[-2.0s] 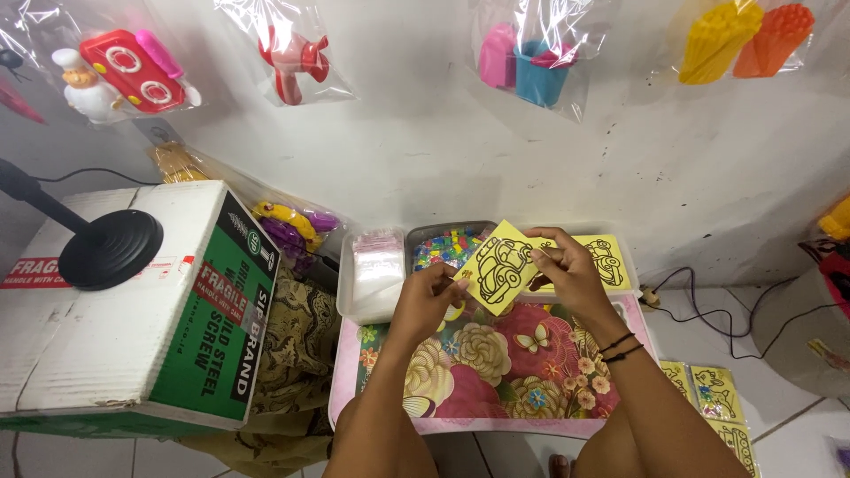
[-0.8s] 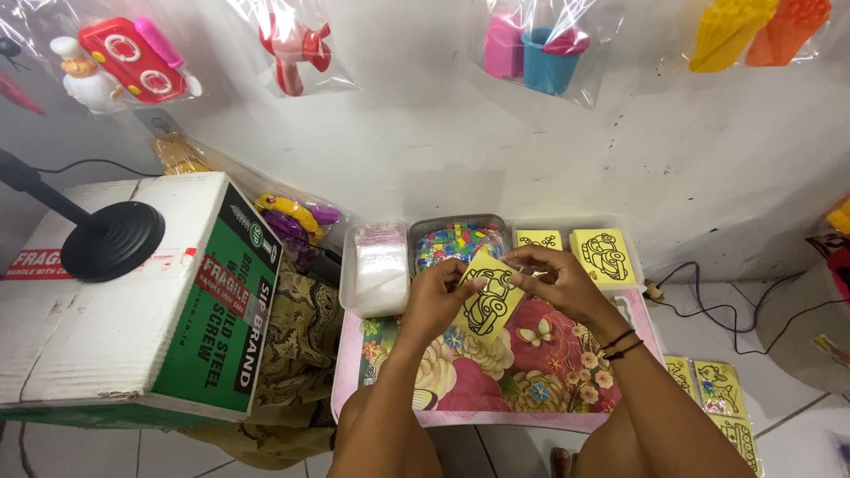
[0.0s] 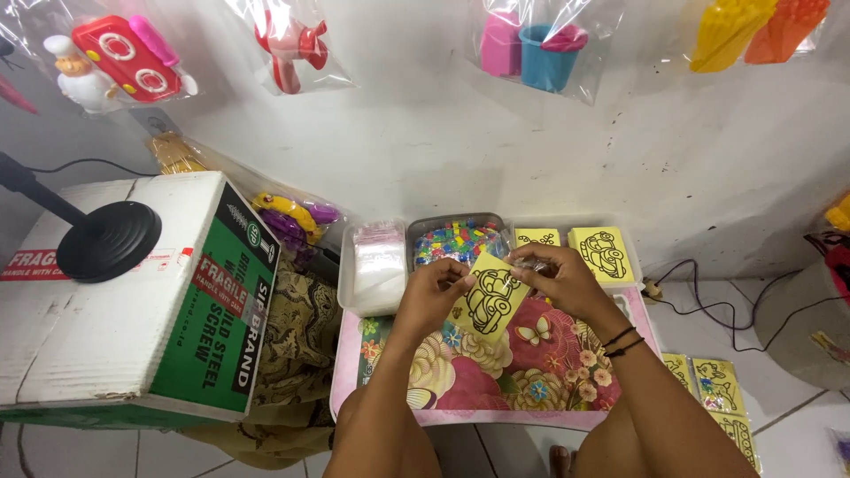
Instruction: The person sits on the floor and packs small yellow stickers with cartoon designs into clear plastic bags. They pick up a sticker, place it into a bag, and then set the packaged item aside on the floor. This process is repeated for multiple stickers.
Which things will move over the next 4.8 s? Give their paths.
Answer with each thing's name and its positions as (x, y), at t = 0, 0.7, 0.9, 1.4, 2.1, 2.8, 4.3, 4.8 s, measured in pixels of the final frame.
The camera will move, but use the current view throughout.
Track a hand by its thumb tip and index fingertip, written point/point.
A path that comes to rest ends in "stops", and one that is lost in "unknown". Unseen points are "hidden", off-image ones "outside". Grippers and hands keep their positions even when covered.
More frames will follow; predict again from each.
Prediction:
yellow car sticker card: (489, 296) (475, 301) (460, 295) (430, 258) (428, 260) (434, 264) (453, 294) (459, 304)
clear plastic bag: (494, 283) (487, 285) (476, 278) (434, 239) (434, 240) (441, 245) (469, 277) (475, 286)
small colorful packets: hidden hidden hidden hidden hidden hidden (526, 239) (503, 258)
left hand: (473, 280)/(471, 279) (461, 278)/(461, 278) (447, 273)/(447, 272) (403, 244)/(408, 245) (403, 243)/(408, 245) (409, 245)/(415, 249) (443, 270)/(443, 269) (448, 277)/(449, 276)
right hand: (518, 273)/(510, 260) (519, 269)/(519, 272) (523, 257)/(523, 267) (513, 268)/(503, 260) (455, 282)/(467, 281) (463, 284)/(469, 273) (539, 241)/(542, 230) (514, 259)/(517, 246)

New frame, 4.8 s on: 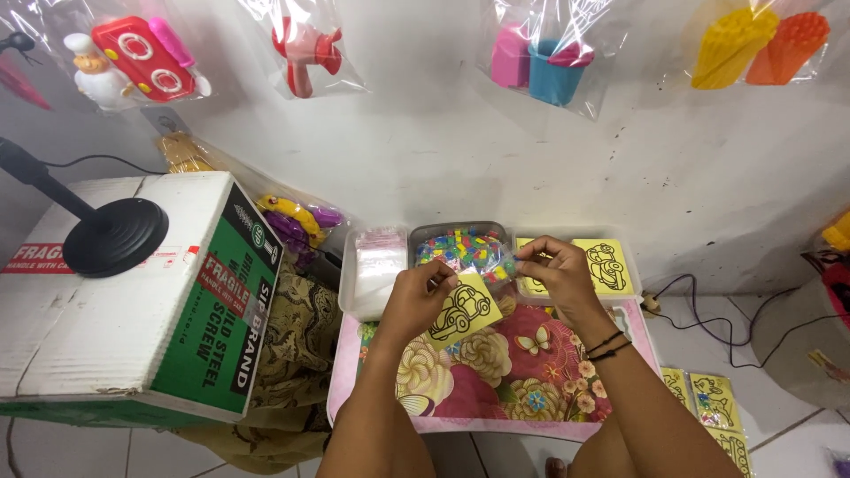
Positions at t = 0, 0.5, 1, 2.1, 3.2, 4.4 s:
yellow car sticker card: (462, 309) (464, 312) (461, 318) (468, 294) (470, 287) (466, 286)
small colorful packets: (507, 266) (496, 278) (485, 285) (487, 278) (474, 280) (472, 284)
left hand: (452, 282)/(453, 281) (461, 282)/(458, 285) (463, 294)/(457, 291) (445, 261)/(433, 255) (465, 280)/(459, 267) (462, 280)/(451, 257)
right hand: (518, 266)/(521, 254) (500, 278)/(505, 260) (495, 286)/(501, 264) (505, 281)/(502, 276) (490, 279)/(503, 286) (489, 280)/(493, 287)

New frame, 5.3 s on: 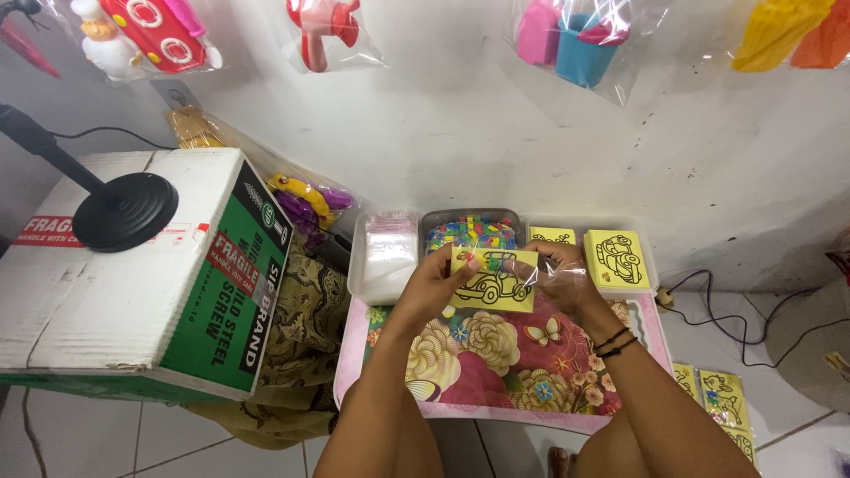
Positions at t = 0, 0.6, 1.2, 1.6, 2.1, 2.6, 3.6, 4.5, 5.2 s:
yellow car sticker card: (493, 279) (497, 279) (496, 280) (497, 281) (497, 285) (499, 282) (454, 245) stops
clear plastic bag: (513, 279) (517, 279) (516, 280) (517, 281) (516, 285) (519, 282) (474, 239) stops
small colorful packets: (482, 262) (485, 259) (484, 260) (484, 261) (483, 263) (486, 262) (435, 230) stops
left hand: (471, 266)/(469, 266) (474, 266)/(474, 269) (477, 270)/(475, 269) (474, 269)/(474, 271) (477, 271)/(477, 277) (475, 271)/(475, 276) (427, 236)/(431, 245) stops
right hand: (510, 264)/(515, 269) (509, 266)/(517, 265) (506, 268)/(516, 268) (509, 268)/(511, 272) (505, 271)/(508, 268) (508, 265)/(509, 262) (504, 316)/(506, 300) (514, 314)/(507, 302) (512, 287)/(505, 283)

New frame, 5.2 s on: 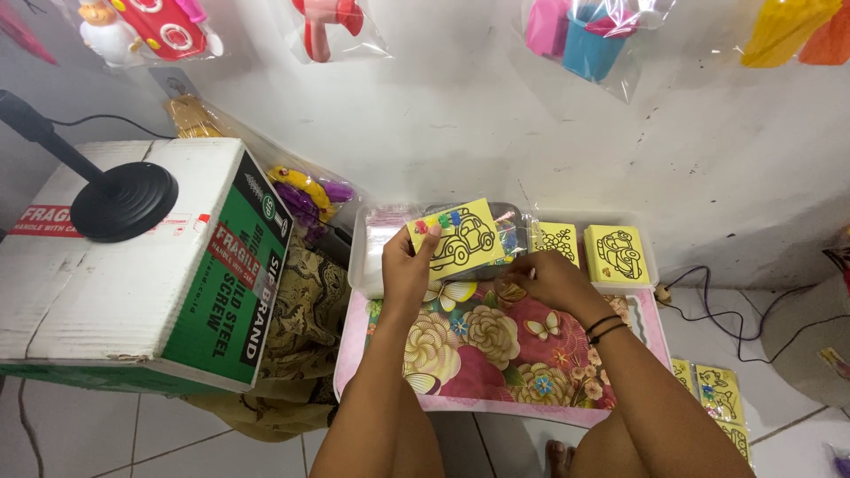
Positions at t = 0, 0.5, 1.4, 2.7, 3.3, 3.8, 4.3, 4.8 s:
yellow car sticker card: (458, 239) (457, 239) (457, 238) (458, 242) (457, 239) (473, 242) (504, 265) (506, 268)
clear plastic bag: (478, 232) (477, 234) (475, 233) (477, 237) (477, 234) (495, 236) (525, 262) (529, 268)
small colorful packets: (440, 222) (439, 222) (439, 223) (440, 225) (440, 223) (453, 225) (486, 244) (496, 247)
left hand: (432, 230)/(436, 236) (432, 230)/(434, 238) (433, 230)/(434, 238) (434, 232)/(436, 240) (435, 231)/(437, 241) (447, 232)/(448, 239) (477, 249)/(476, 252) (499, 269)/(487, 255)
right hand: (516, 280)/(508, 276) (485, 315)/(481, 311) (478, 320)/(471, 316) (476, 336)/(481, 335) (478, 315)/(476, 319) (579, 238)/(575, 229) (550, 266)/(544, 254) (544, 277)/(536, 261)

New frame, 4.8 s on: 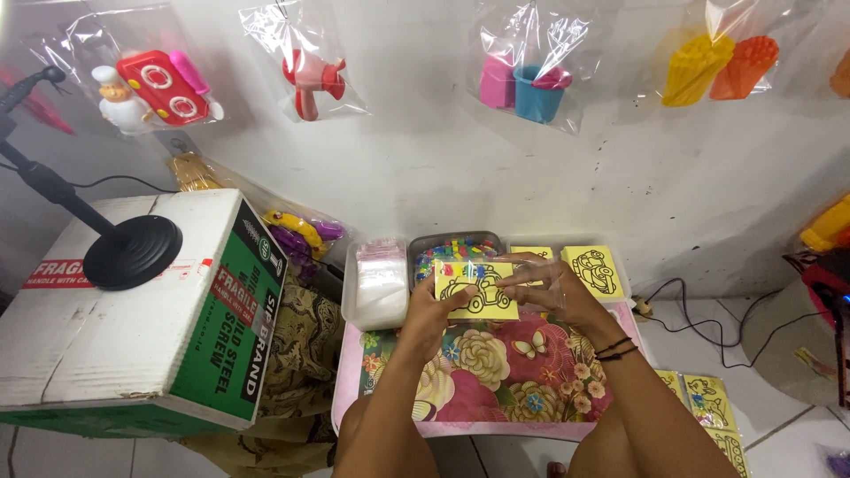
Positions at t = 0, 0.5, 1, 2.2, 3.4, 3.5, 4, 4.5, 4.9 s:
yellow car sticker card: (475, 289) (470, 286) (473, 289) (469, 286) (461, 276) (470, 272) (496, 291) (496, 314) (492, 314)
clear plastic bag: (495, 288) (490, 285) (492, 287) (489, 284) (481, 271) (488, 265) (501, 276) (495, 296) (490, 295)
small colorful packets: (465, 271) (456, 268) (458, 269) (456, 267) (447, 262) (455, 260) (485, 296) (488, 323) (487, 325)
left hand: (470, 291)/(459, 280) (465, 289)/(453, 277) (467, 291)/(455, 279) (466, 287)/(455, 275) (453, 278)/(444, 271) (445, 274)/(441, 272) (458, 279)/(438, 264) (468, 288)/(451, 261) (494, 316)/(451, 244)
right hand: (507, 294)/(500, 281) (516, 287)/(512, 274) (510, 291)/(507, 281) (501, 293)/(494, 279) (506, 286)/(534, 225) (511, 277)/(541, 219) (528, 262)/(556, 216) (515, 276)/(527, 227) (514, 275)/(525, 231)

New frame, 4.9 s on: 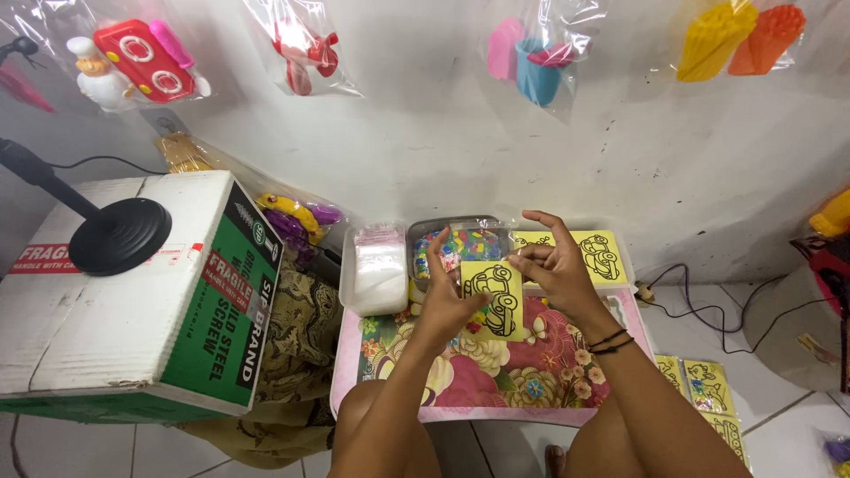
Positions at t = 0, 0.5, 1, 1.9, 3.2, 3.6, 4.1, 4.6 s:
yellow car sticker card: (493, 300) (470, 287) (473, 285) (479, 281) (479, 285) (478, 282) (480, 284) (483, 289)
clear plastic bag: (491, 281) (467, 272) (471, 271) (476, 266) (476, 271) (476, 273) (480, 278) (483, 284)
small colorful packets: (487, 312) (463, 294) (463, 296) (472, 292) (474, 295) (471, 290) (476, 292) (479, 297)
left hand: (496, 303)/(451, 228) (478, 283)/(425, 224) (463, 273)/(420, 226) (452, 265)/(424, 232) (445, 259)/(427, 236) (445, 258)/(446, 252) (450, 261)/(447, 266) (451, 267)/(450, 273)
right hand: (516, 260)/(528, 214) (499, 300)/(492, 228) (501, 295)/(496, 226) (507, 291)/(502, 219) (514, 266)/(501, 236) (513, 266)/(497, 244) (514, 268)/(503, 257) (513, 267)/(504, 262)

